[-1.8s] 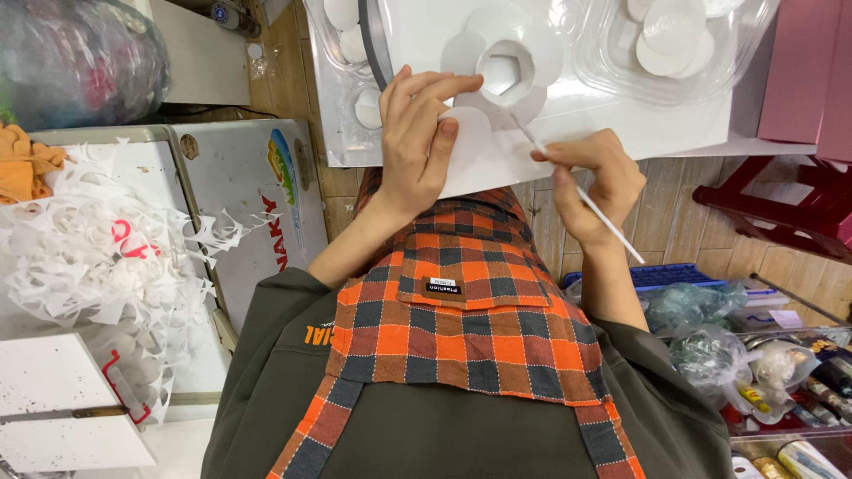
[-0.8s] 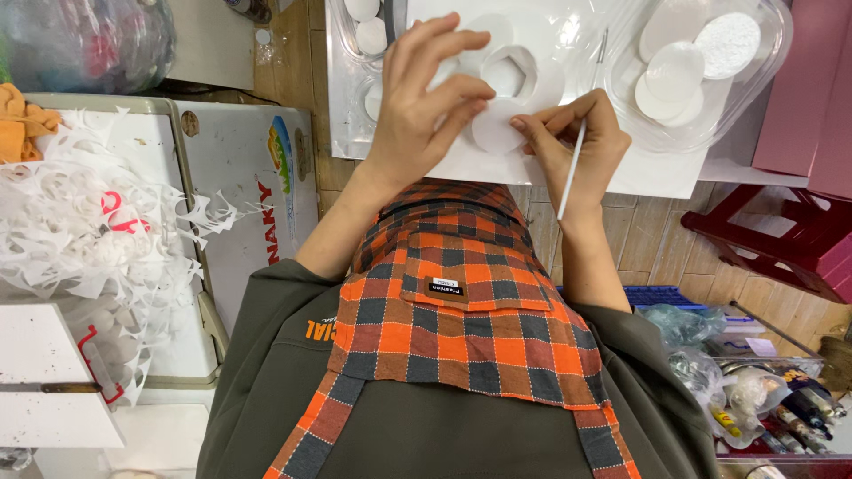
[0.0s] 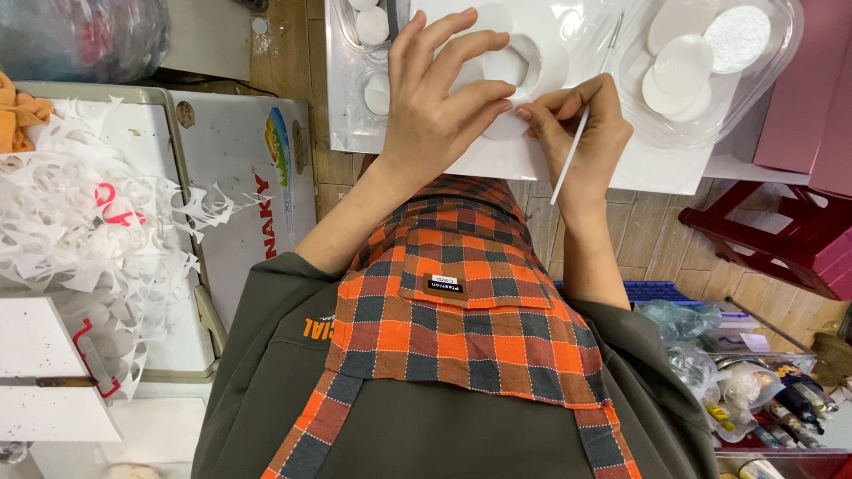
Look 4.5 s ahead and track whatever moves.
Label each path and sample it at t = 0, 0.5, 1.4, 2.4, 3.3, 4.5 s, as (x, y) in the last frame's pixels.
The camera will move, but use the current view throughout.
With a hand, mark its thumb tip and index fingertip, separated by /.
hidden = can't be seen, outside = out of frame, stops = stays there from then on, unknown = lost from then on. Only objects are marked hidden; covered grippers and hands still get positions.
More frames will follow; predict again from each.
thin white glue brush: (586, 113) (587, 122) (569, 133) (557, 116) (555, 100) (719, 76)
white paper disc: (506, 117) (513, 120) (510, 110) (507, 112) (504, 119) (525, 100)
left hand: (508, 102)/(504, 93) (513, 102)/(507, 91) (509, 96)/(497, 96) (490, 100)/(489, 99) (492, 120)/(491, 106) (495, 95)/(487, 84)
right hand: (528, 98)/(567, 113) (538, 92)/(574, 113) (531, 96)/(556, 106) (532, 98)/(542, 106) (519, 120)/(540, 129) (657, 72)/(702, 36)

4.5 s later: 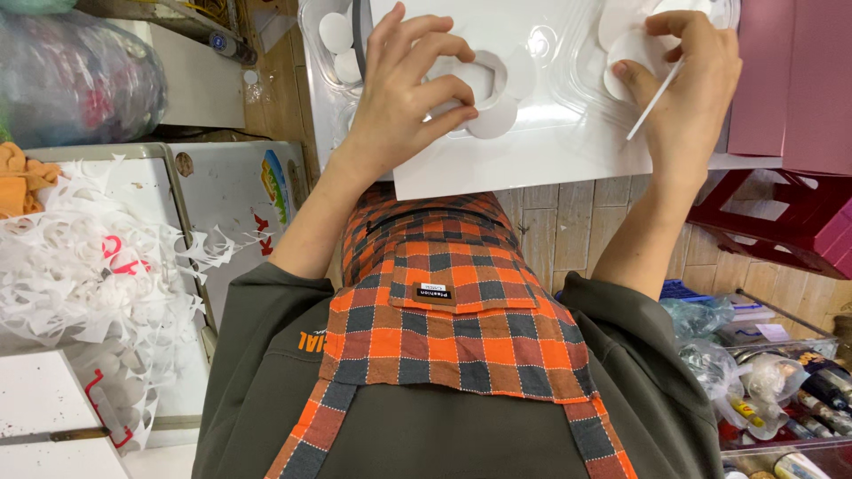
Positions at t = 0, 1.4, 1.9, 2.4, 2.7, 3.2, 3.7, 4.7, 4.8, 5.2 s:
thin white glue brush: (672, 75) hidden (575, 173) (568, 184) (562, 151) (597, 109) (567, 95) (540, 98) stops
white paper disc: hidden (467, 175) (491, 201) (492, 199) (500, 177) (514, 118) (489, 123) (480, 118) stops
left hand: (467, 115)/(458, 106) (464, 168)/(441, 164) (485, 198)/(470, 191) (487, 199)/(473, 190) (496, 180)/(478, 175) (467, 108)/(467, 92) (486, 107)/(483, 94) (484, 111)/(474, 105) (484, 110)/(472, 106) (477, 111)/(472, 99)

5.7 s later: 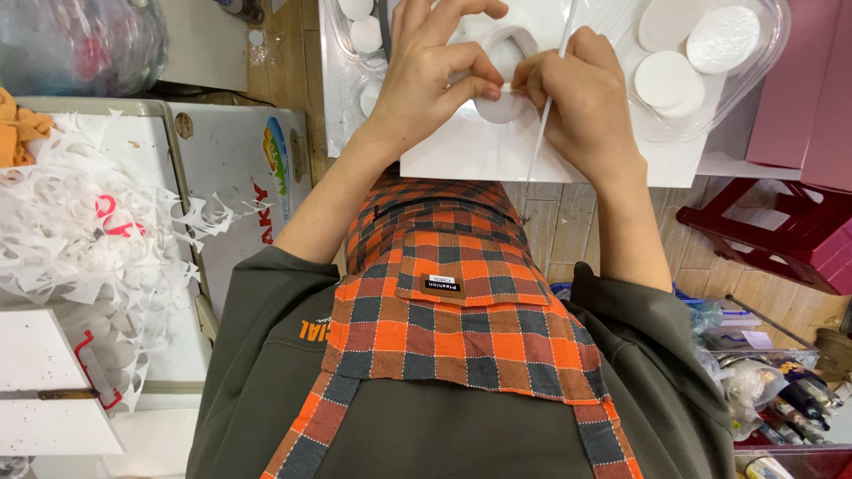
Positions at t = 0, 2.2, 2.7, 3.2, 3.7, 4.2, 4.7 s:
thin white glue brush: (554, 88) hidden (651, 144) (734, 86) (752, 104) (738, 108) (634, 104)
white layered paper flower: (509, 56) (509, 79) (509, 79) (491, 60) (495, 38) (463, 67) (487, 75)
white paper disc: (501, 104) (507, 121) (507, 121) hidden hidden hidden hidden
white paper disc: hidden (452, 92) (573, 87) (657, 48) stops
left hand: (500, 93)/(482, 85) (438, 66)/(436, 77) (537, 104)/(543, 56) (514, 71)/outside (507, 69)/(519, 5) (491, 18)/outside (519, 24)/outside

